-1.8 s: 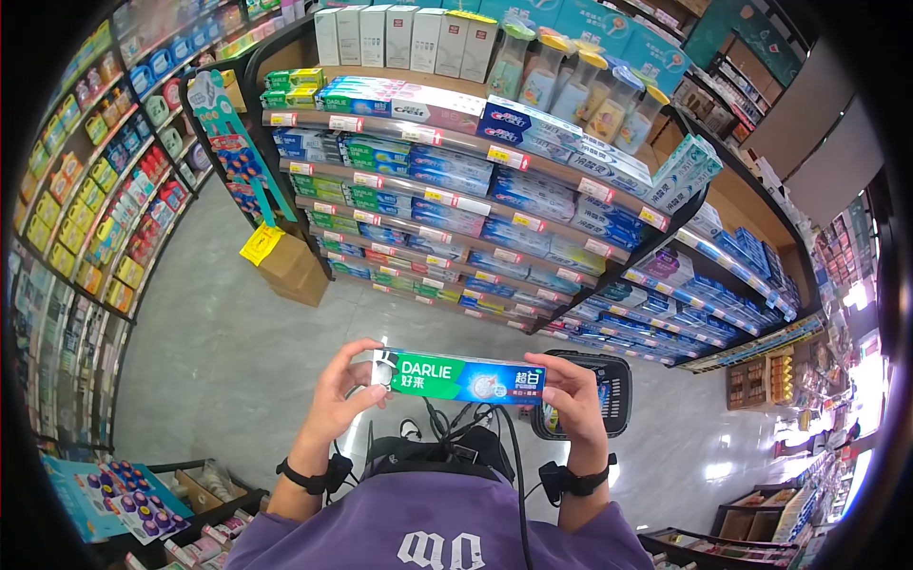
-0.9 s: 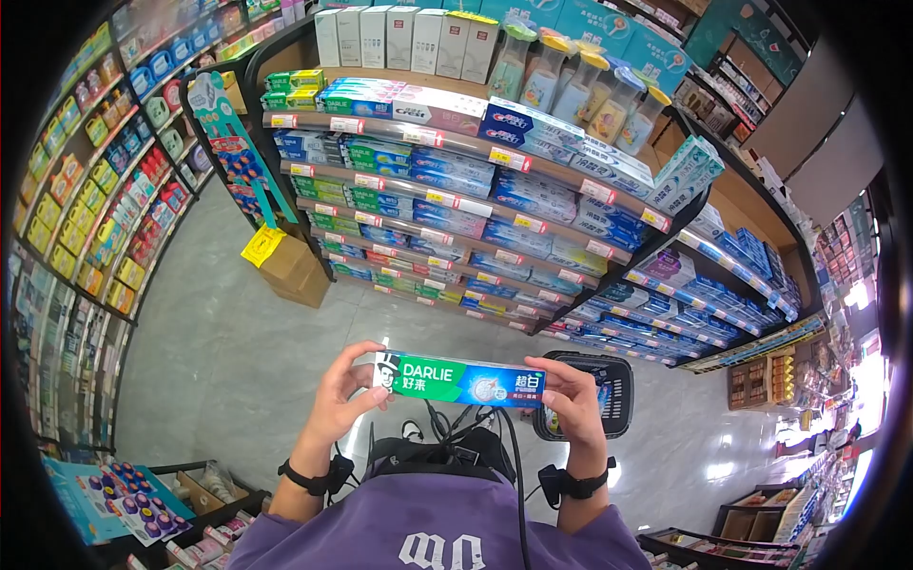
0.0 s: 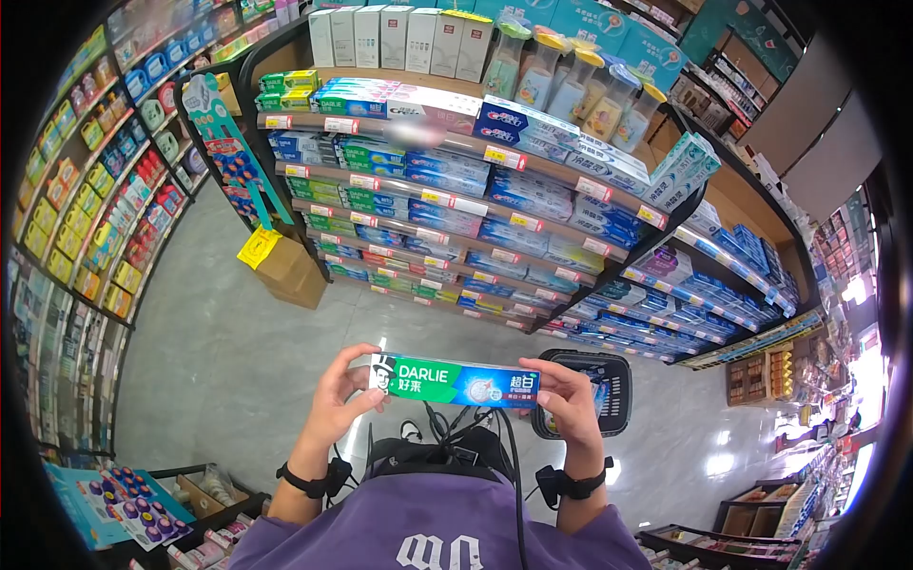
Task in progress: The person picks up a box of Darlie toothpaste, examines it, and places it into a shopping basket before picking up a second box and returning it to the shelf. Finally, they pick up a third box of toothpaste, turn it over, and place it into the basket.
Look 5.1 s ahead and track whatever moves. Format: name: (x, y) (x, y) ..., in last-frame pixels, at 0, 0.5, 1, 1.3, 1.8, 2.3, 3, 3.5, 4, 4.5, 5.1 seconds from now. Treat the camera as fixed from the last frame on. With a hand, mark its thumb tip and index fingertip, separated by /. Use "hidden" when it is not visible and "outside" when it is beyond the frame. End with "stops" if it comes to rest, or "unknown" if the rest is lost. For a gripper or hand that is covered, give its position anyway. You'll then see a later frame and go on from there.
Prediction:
green and blue Darlie toothpaste box: (455, 382) (452, 383) (447, 384) (448, 382) (448, 377) (439, 372) (440, 370) (438, 370) (414, 360) (362, 323) (344, 194)
left hand: (382, 394)/(376, 350) (377, 397)/(371, 353) (374, 396)/(367, 353) (374, 396)/(368, 354) (373, 391)/(370, 352) (364, 388)/(360, 349) (366, 390)/(362, 351) (366, 390)/(362, 353) (343, 381)/(334, 342) (293, 334)/(294, 337) (295, 206)/(283, 177)
right hand: (538, 396)/(524, 361) (534, 397)/(520, 361) (528, 398)/(516, 363) (528, 395)/(518, 361) (528, 389)/(514, 358) (518, 380)/(506, 350) (522, 375)/(509, 347) (519, 371)/(508, 344) (494, 362)/(482, 332) (423, 295)/(419, 295) (393, 182)/(393, 162)

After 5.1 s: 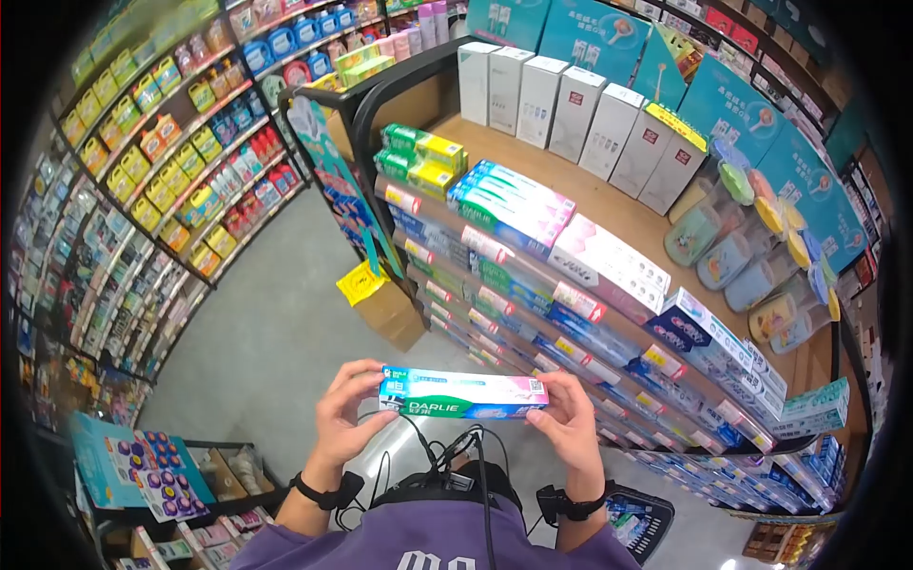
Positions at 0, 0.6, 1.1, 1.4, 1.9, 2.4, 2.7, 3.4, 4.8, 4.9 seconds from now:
green and blue Darlie toothpaste box: (464, 393) (499, 247) (507, 199) stops
left hand: (397, 417)/(386, 376) (437, 242)/(430, 199) (455, 188)/(456, 158) (448, 189)/(455, 161) (438, 187)/(444, 156) (523, 326)/(535, 330) (607, 465)/(614, 472) (696, 482)/(700, 484) (644, 491)/(637, 483) (647, 488)/(643, 481)
right hand: (529, 414)/(538, 378) (557, 285)/(569, 250) (549, 237)/(564, 205) (543, 231)/(560, 203) (553, 238)/(585, 205) (594, 458)/(606, 451) (547, 530)/(547, 526) (586, 554)/(582, 552) (598, 517)/(601, 517) (606, 523)/(614, 521)

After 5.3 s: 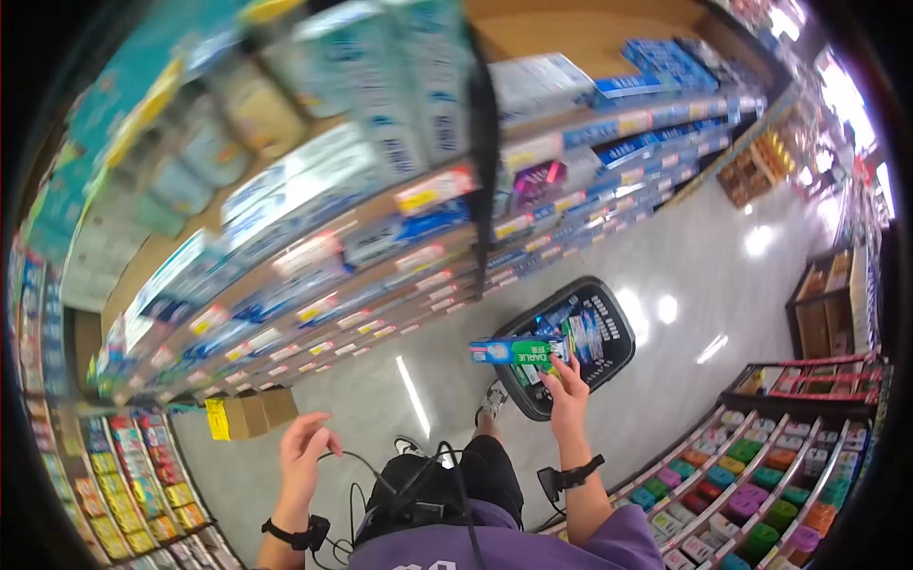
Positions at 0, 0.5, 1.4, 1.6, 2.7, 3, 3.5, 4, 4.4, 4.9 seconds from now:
green and blue Darlie toothpaste box: (519, 351) (251, 516) (194, 542) (186, 530) (129, 435) (128, 425) (124, 422) (127, 438) (130, 482) (138, 515)
left hand: (326, 434)/(326, 416) (237, 541)/(214, 503) (207, 553)/(195, 524) (188, 545)/(175, 512) (124, 457)/(117, 436) (122, 447)/(117, 428) (118, 444)/(114, 427) (124, 456)/(117, 435) (140, 493)/(121, 474) (147, 528)/(122, 513)
right hand: (547, 378)/(551, 356) (308, 536)/(290, 494) (211, 558)/(193, 533) (196, 536)/(189, 517) (141, 436)/(141, 401) (142, 423)/(139, 391) (137, 420)/(136, 387) (138, 443)/(136, 405) (151, 484)/(131, 452) (156, 526)/(134, 505)

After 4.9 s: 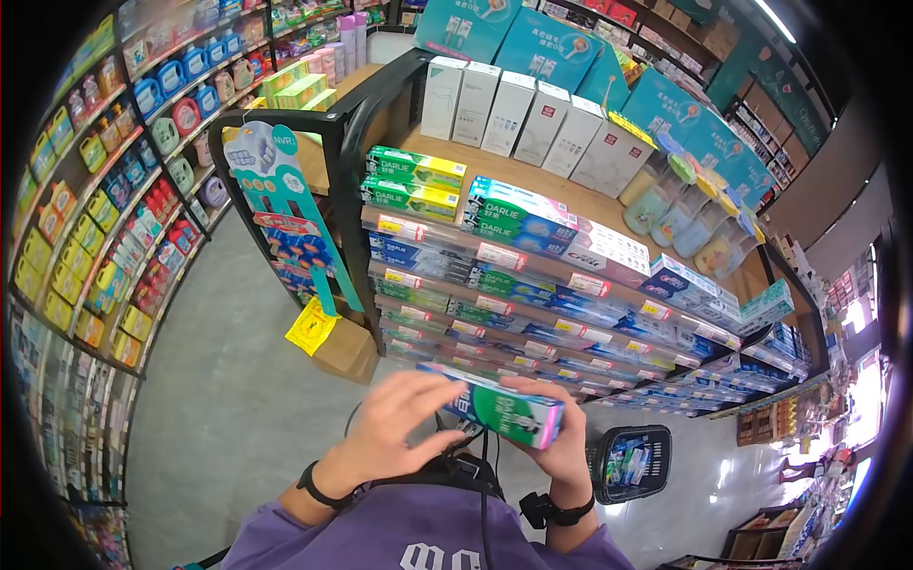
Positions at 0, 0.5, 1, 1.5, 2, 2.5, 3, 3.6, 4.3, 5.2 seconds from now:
green and blue Darlie toothpaste box: (488, 406) (496, 441) (480, 427) (480, 430) (499, 418) (518, 375) (541, 352) (513, 382) (483, 402) (477, 385)
left hand: (457, 435)/(463, 385) (419, 461)/(416, 391) (406, 442)/(407, 398) (409, 450)/(403, 408) (430, 436)/(427, 394) (456, 393)/(453, 353) (488, 364)/(491, 319) (450, 399)/(451, 353) (416, 424)/(412, 378) (445, 381)/(444, 316)
right hand: (498, 438)/(518, 389) (530, 481)/(558, 413) (536, 452)/(551, 385) (536, 451)/(548, 385) (555, 436)/(563, 373) (572, 386)/(572, 335) (593, 359)/(588, 320) (562, 402)/(571, 342) (534, 426)/(556, 357) (495, 417)/(499, 358)

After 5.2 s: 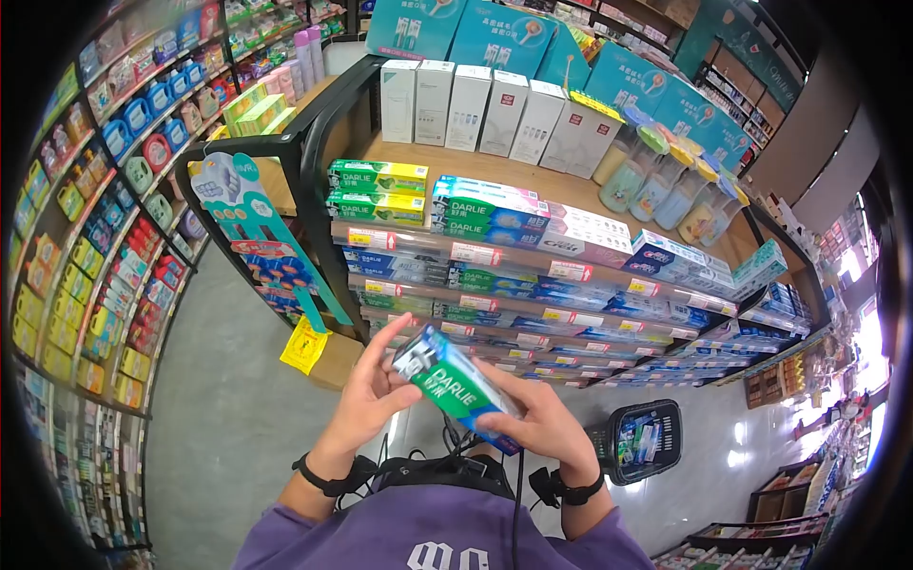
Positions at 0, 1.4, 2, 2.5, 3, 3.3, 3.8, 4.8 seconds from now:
green and blue Darlie toothpaste box: (459, 390) (497, 183) (486, 184) (490, 186) (490, 186) (490, 186) (490, 186) hidden
left hand: (421, 392)/(414, 326) (489, 236)/(490, 199) (489, 235)/(490, 198) (449, 310)/(453, 297) (485, 373)/(491, 365) (570, 407)/(574, 401) (684, 438)/(683, 436) (697, 391)/(696, 393)
right hand: (479, 421)/(478, 361) (540, 188)/(524, 167) (538, 189)/(523, 177) (610, 283)/(607, 270) (564, 533)/(559, 536) (572, 523)/(568, 519) (585, 539)/(581, 535) (644, 475)/(641, 475)

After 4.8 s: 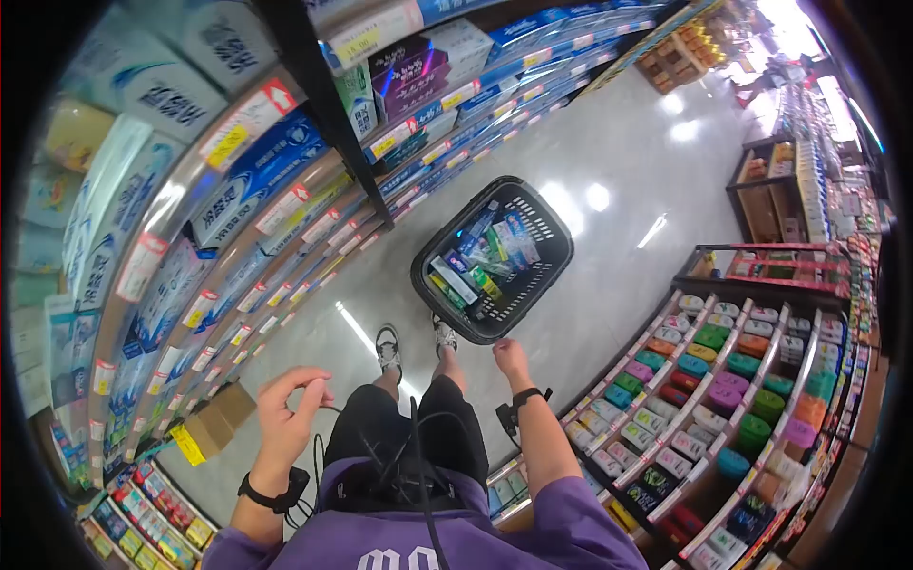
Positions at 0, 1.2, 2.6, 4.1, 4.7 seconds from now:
green and yellow Darlie toothpaste box: (485, 282) (486, 272) (236, 527) outside (182, 559)
left hand: (319, 381)/(326, 379) (378, 331)/(381, 327) (274, 521)/(252, 504) outside (205, 551)/(196, 541)
right hand: (497, 347)/(497, 343) (475, 291)/(469, 279) (494, 469)/(479, 443) (373, 543)/(386, 537) (237, 498)/(234, 480)

